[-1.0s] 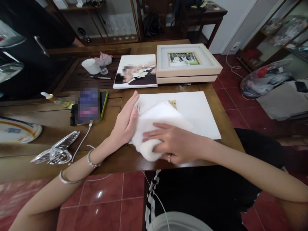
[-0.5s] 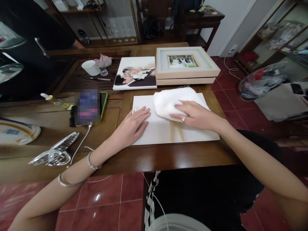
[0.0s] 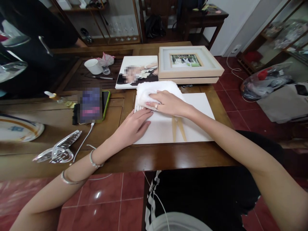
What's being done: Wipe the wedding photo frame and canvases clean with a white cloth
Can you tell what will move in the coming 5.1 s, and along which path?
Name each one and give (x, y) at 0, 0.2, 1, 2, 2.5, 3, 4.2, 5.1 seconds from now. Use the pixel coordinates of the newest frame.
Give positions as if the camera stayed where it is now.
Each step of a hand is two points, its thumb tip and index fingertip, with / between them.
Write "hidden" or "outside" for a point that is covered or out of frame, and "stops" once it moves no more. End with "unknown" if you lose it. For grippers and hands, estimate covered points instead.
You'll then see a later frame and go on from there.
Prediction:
white cloth: (156, 95) (172, 92) (211, 119) (171, 98) (181, 139) (195, 96) (173, 97) (200, 92)
left hand: (149, 122)/(154, 114) (148, 122)/(153, 114) (150, 123)/(155, 114) (148, 115)/(152, 110) (149, 116)/(153, 107) (150, 117)/(153, 104) (150, 122)/(153, 112) (149, 123)/(153, 113)
right hand: (147, 103)/(154, 107) (162, 98)/(171, 103) (206, 136)/(214, 143) (159, 112)/(155, 111) (182, 171)/(179, 174) (180, 105)/(182, 109) (161, 108)/(164, 111) (192, 93)/(198, 100)

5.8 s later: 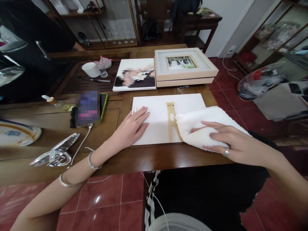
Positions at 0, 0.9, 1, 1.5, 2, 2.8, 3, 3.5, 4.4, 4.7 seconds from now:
white cloth: (208, 127) (193, 97) (192, 102) (202, 127) (189, 98) (179, 132) (175, 120) (167, 97) (171, 122) (169, 102)
right hand: (205, 147)/(214, 150) (185, 101)/(199, 105) (186, 110)/(202, 112) (201, 146)/(214, 150) (179, 96)/(188, 103) (178, 156)/(178, 160) (173, 140)/(170, 143) (155, 102)/(163, 106) (168, 142)/(168, 145) (159, 110)/(171, 112)

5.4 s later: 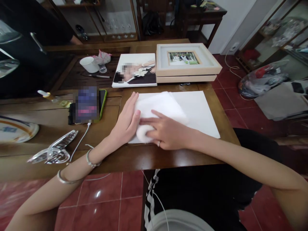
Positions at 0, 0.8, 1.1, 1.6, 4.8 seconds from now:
white cloth: (158, 114) (177, 100) (173, 92) (205, 93) (201, 121)
left hand: (139, 112)/(140, 94) (148, 121)/(151, 111) (148, 120)/(151, 110) (146, 117)/(148, 105) unknown
right hand: (153, 140)/(150, 140) (168, 105)/(179, 111) (158, 93)/(167, 99) (196, 94)/(207, 101) (209, 149)/(207, 156)

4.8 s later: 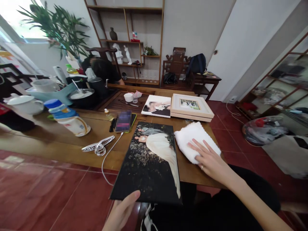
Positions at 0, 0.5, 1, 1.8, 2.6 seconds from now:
large dark bridal canvas with white back and stand: hidden (149, 150) (147, 146) (148, 130) (149, 127)
small white wedding couple canvas: (157, 106) (157, 106) (157, 105) (149, 102) (152, 114)
right hand: (199, 159)/(199, 164) (160, 117)/(157, 111) (155, 117)/(153, 112) (157, 106)/(153, 103) (154, 124)/(150, 120)

